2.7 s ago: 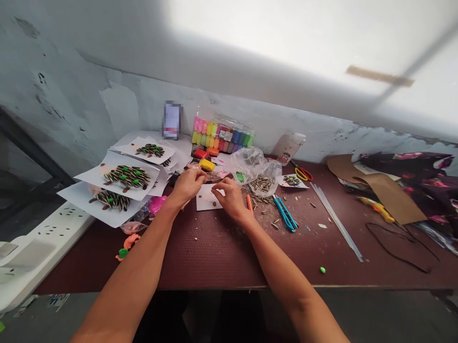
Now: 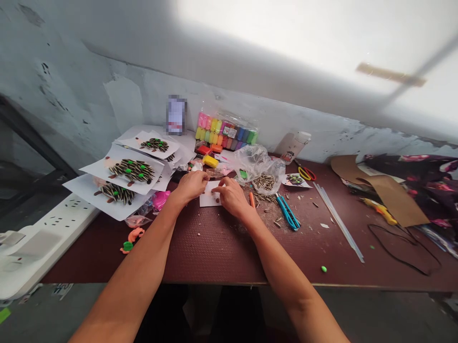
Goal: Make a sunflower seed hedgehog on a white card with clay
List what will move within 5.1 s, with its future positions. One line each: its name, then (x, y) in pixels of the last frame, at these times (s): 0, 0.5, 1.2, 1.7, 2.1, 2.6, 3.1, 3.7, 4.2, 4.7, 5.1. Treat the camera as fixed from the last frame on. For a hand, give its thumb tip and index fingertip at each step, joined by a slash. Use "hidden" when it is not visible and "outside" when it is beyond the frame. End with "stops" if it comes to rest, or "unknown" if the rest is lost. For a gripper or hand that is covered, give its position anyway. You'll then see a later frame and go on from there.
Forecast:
left hand: (205, 181)/(208, 183) (205, 180)/(208, 183) (200, 181)/(207, 180) (201, 180)/(207, 181) (200, 177)/(208, 178) (197, 170)/(204, 168) (202, 173)/(208, 174) (204, 178)/(209, 179) (203, 183)/(209, 182) (203, 184)/(209, 185) (204, 185)/(208, 186)
right hand: (220, 192)/(210, 192) (223, 190)/(212, 188) (237, 183)/(232, 181) (245, 183)/(239, 180) (244, 181)/(238, 179) (243, 180)/(239, 179) (262, 177)/(259, 177) (261, 194)/(257, 192) (259, 193)/(255, 193) (257, 193)/(254, 192) (255, 180)/(252, 181)

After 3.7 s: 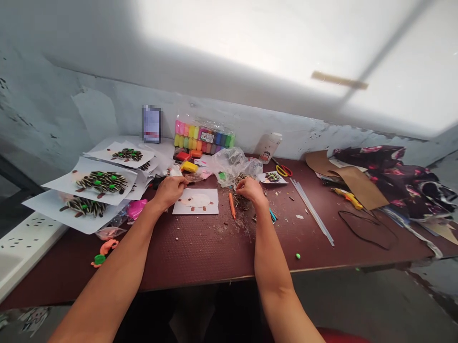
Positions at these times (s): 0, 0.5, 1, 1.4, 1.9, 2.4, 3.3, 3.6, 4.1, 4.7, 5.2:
striped sunflower seed: hidden hidden hidden hidden (208, 188) (198, 194) (194, 195) stops
left hand: (182, 182)/(189, 183) (182, 188)/(189, 186) (182, 188)/(189, 189) (183, 189)/(189, 190) (184, 189)/(189, 190) (188, 189)/(192, 190) stops
right hand: (239, 192)/(236, 190) (237, 191)/(234, 192) (236, 192)/(234, 191) (233, 179)/(230, 181) (209, 188)/(207, 188) (201, 193)/(196, 194) (195, 194)/(194, 195) (195, 194)/(193, 196) (195, 193)/(193, 197) (194, 193)/(193, 197) (207, 187)/(205, 190)

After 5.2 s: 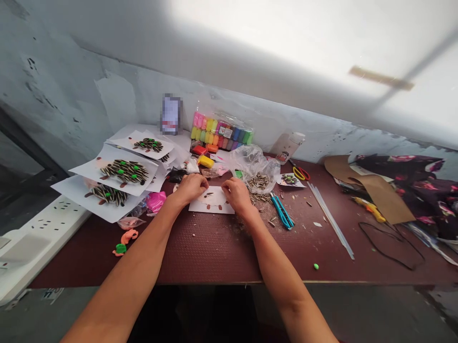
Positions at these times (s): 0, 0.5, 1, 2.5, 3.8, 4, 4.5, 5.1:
right hand: (224, 186)/(221, 188) (254, 192)/(250, 191) (256, 200)/(252, 199) (214, 189)/(210, 189) (214, 189)/(209, 191) (214, 189)/(209, 190) (221, 188)/(210, 185) (249, 185)/(247, 186)

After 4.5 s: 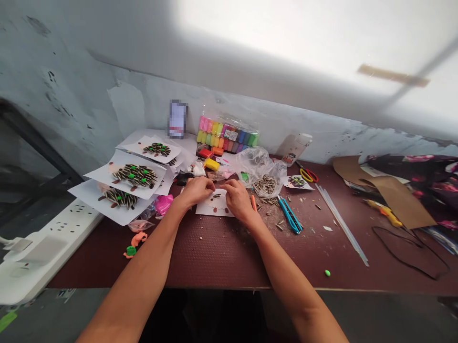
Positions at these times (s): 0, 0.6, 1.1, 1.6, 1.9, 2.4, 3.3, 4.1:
striped sunflower seed: hidden hidden hidden (236, 189) (222, 194) (219, 196) stops
right hand: (227, 191)/(216, 188) (255, 188)/(253, 189) (261, 204)/(257, 204) (240, 190)/(235, 189) (224, 194)/(221, 196) (221, 194)/(217, 197) stops

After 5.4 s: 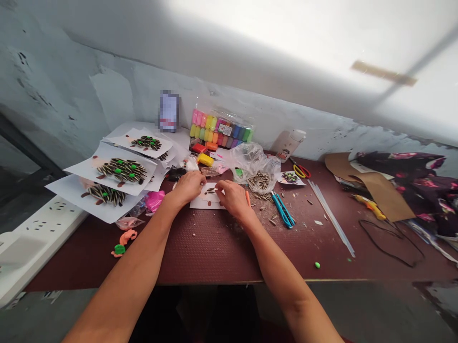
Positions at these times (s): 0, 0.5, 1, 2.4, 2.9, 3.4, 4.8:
striped sunflower seed: hidden hidden hidden (218, 179) (212, 191) stops
right hand: (218, 189)/(215, 190) (253, 189)/(248, 190) (257, 203)/(252, 203) (223, 186)/(216, 182) (214, 191)/(211, 193) (214, 191)/(211, 194) (236, 183)/(233, 185)

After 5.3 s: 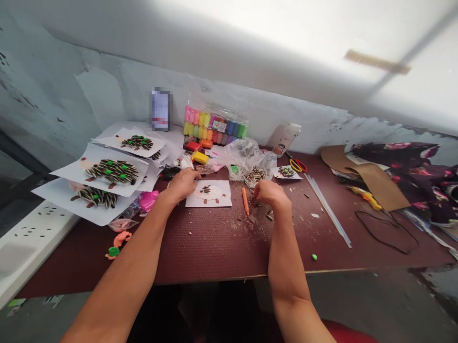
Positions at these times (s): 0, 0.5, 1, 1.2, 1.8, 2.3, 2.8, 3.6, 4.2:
striped sunflower seed: hidden hidden (239, 178) (224, 179) (214, 186) (211, 185) stops
right hand: (260, 198)/(254, 198) (261, 204)/(255, 202) (240, 179)/(237, 181) (226, 179)/(223, 181) (218, 185)/(214, 186) (213, 186)/(207, 186) (211, 186)/(205, 187) (210, 187)/(205, 188) (210, 188)/(206, 191)

